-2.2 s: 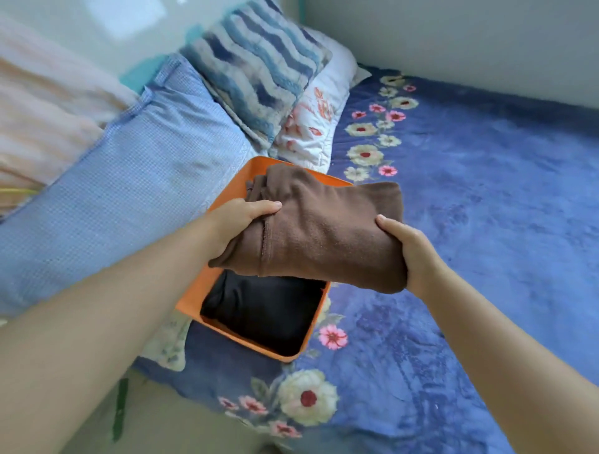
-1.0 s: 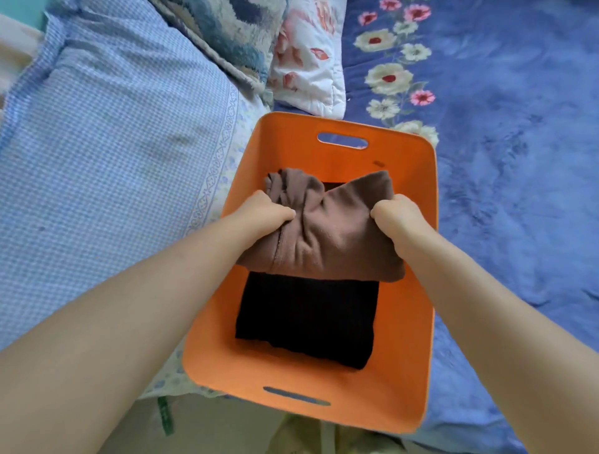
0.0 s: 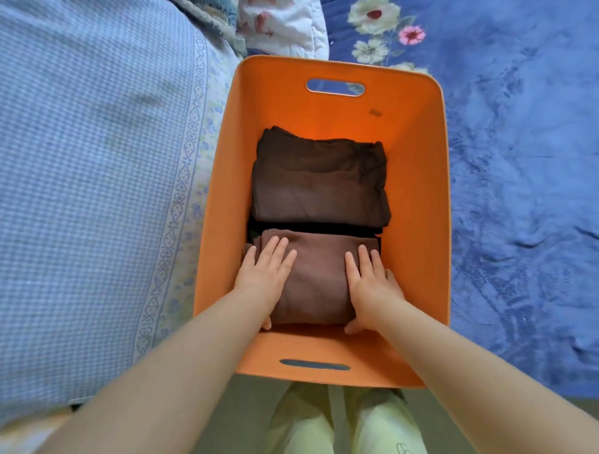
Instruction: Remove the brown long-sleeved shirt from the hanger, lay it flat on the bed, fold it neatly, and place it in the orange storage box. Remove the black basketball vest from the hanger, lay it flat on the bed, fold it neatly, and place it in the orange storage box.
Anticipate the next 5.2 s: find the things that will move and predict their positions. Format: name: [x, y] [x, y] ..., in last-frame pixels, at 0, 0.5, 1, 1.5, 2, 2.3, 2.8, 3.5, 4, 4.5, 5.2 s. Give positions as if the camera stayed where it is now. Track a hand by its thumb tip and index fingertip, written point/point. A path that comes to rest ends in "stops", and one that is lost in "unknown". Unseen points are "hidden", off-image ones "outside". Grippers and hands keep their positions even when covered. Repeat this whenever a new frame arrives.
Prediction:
folded brown long-sleeved shirt: [316, 278] [314, 276] [315, 290] [315, 290] hidden hidden hidden hidden hidden hidden hidden
left hand: [268, 319]/[291, 243] [269, 301]/[292, 243] [275, 270]/[282, 242] outside unknown
right hand: [346, 327]/[348, 249] [331, 320]/[343, 244] [363, 285]/[358, 254] outside unknown

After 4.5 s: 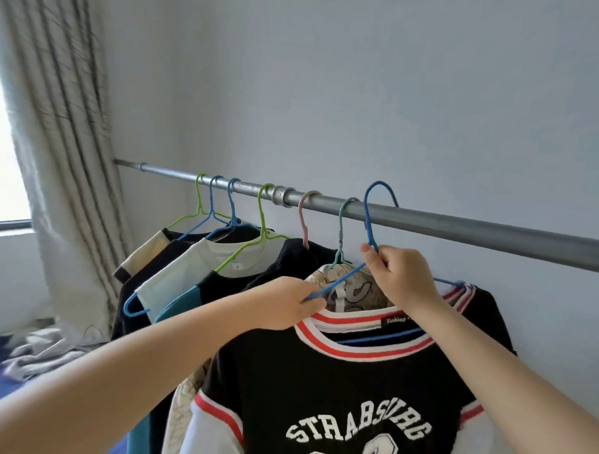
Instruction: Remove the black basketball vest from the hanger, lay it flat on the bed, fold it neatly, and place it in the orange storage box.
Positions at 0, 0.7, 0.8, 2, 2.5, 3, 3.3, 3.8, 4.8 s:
black number 23 basketball jersey: [356, 412] outside outside outside outside outside outside outside outside
blue wire hanger: [374, 281] [57, 328] outside outside outside [3, 258] [39, 388] outside outside
left hand: [328, 296]/[316, 309] outside outside outside outside outside outside outside unknown
right hand: [353, 242]/[377, 275] outside/[25, 325] outside outside outside outside outside outside outside

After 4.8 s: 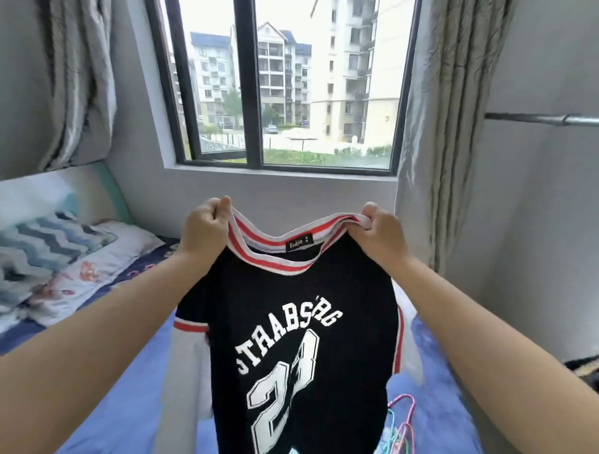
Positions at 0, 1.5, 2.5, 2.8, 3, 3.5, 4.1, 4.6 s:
black number 23 basketball jersey: [290, 365] [75, 317] outside [58, 418] [83, 420] [130, 408] [143, 425] [144, 427]
left hand: [224, 190]/[229, 216] [45, 235]/[57, 237] outside [59, 318]/[56, 310] [85, 331]/[84, 328] [141, 316]/[137, 317] [183, 360]/[189, 353] [187, 369]/[198, 355]
right hand: [344, 218]/[363, 225] [172, 242]/[157, 239] [108, 324]/[123, 325] [166, 330]/[172, 333] [187, 345]/[180, 348] [220, 333]/[228, 340] [235, 358]/[237, 365] [269, 369]/[272, 371]

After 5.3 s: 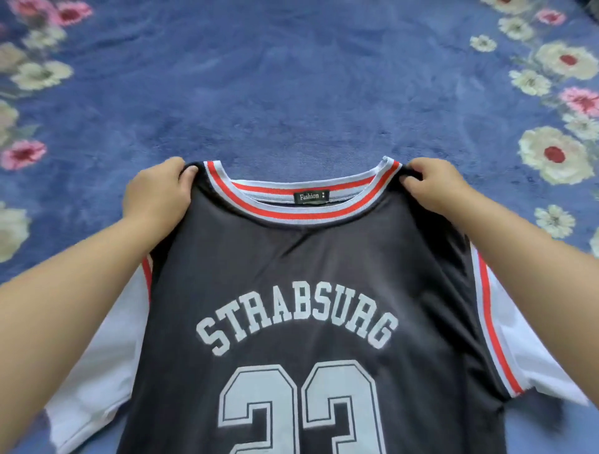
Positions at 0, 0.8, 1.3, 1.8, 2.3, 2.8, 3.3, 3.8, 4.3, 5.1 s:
black number 23 basketball jersey: [301, 393] [297, 362] [288, 384] [315, 389] [321, 394] [328, 422] [308, 413] [320, 405] [302, 443] [255, 446]
left hand: [190, 165]/[178, 187] [187, 173]/[189, 152] [369, 256]/[346, 219] [385, 268]/[359, 237] [410, 275]/[381, 229] [314, 273]/[307, 243] [304, 289]/[285, 254] [253, 298]/[248, 264] [65, 292]/[30, 296] outside
right hand: [404, 174]/[407, 180] [393, 179]/[392, 151] [509, 243]/[571, 240] outside [589, 274]/[581, 259] [431, 261]/[427, 240] [407, 329]/[416, 267] [409, 355]/[411, 291] [210, 293]/[234, 247] [202, 300]/[223, 251]

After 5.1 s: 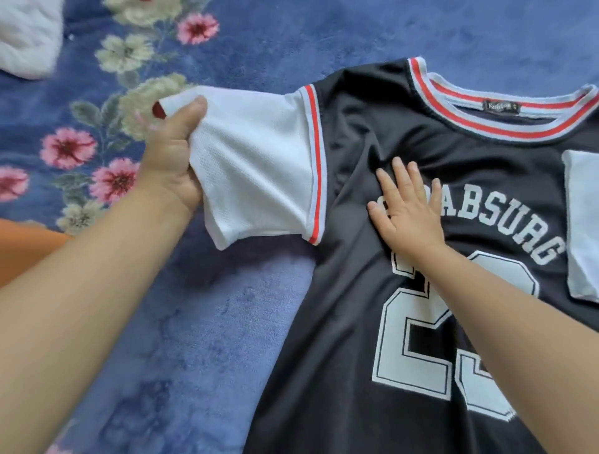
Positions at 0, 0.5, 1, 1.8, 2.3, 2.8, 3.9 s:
black number 23 basketball jersey: [454, 332] [502, 340] [473, 332] [445, 310] [434, 308] [449, 341] [468, 404]
left hand: [206, 103]/[217, 106] [326, 48]/[333, 55] [302, 182]/[286, 179] [267, 194]/[251, 163] [263, 192]/[248, 162] [267, 200]/[243, 168] outside
right hand: [369, 205]/[376, 166] [415, 197]/[398, 172] [510, 163]/[495, 157] [323, 103]/[344, 102] [310, 74]/[329, 57] [398, 265]/[401, 234] outside

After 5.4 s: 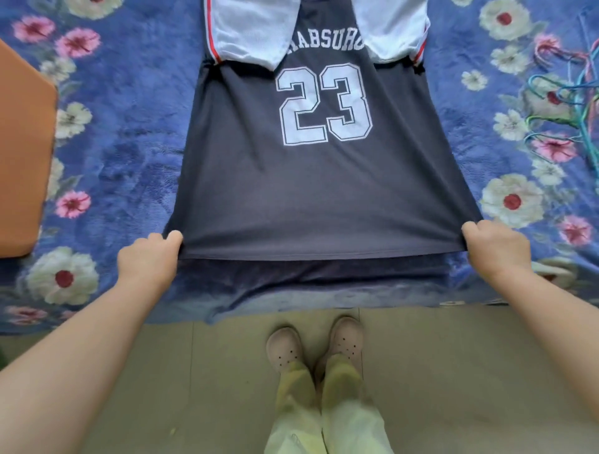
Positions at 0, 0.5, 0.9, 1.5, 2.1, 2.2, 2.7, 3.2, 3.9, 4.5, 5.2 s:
black number 23 basketball jersey: [325, 117] [323, 133] [322, 136] [325, 145] [328, 137] [327, 134] [319, 132] [318, 132] [319, 177] [312, 141] [316, 122]
left hand: [158, 253]/[168, 240] [162, 272]/[174, 266] [170, 253]/[176, 256] [209, 91]/[199, 82] [194, 87]/[198, 92] [196, 89]/[193, 84] [249, 238]/[245, 202] [215, 250]/[223, 248] [189, 240]/[195, 248] [166, 59]/[175, 69] [199, 12]/[204, 18]
right hand: [492, 244]/[480, 237] [473, 275]/[459, 270] [429, 257]/[424, 255] [267, 94]/[261, 77] [279, 88]/[271, 89] [286, 96]/[274, 81] [336, 220]/[340, 195] [434, 256]/[424, 253] [442, 250]/[440, 257] [477, 71]/[461, 76] [451, 16]/[442, 20]

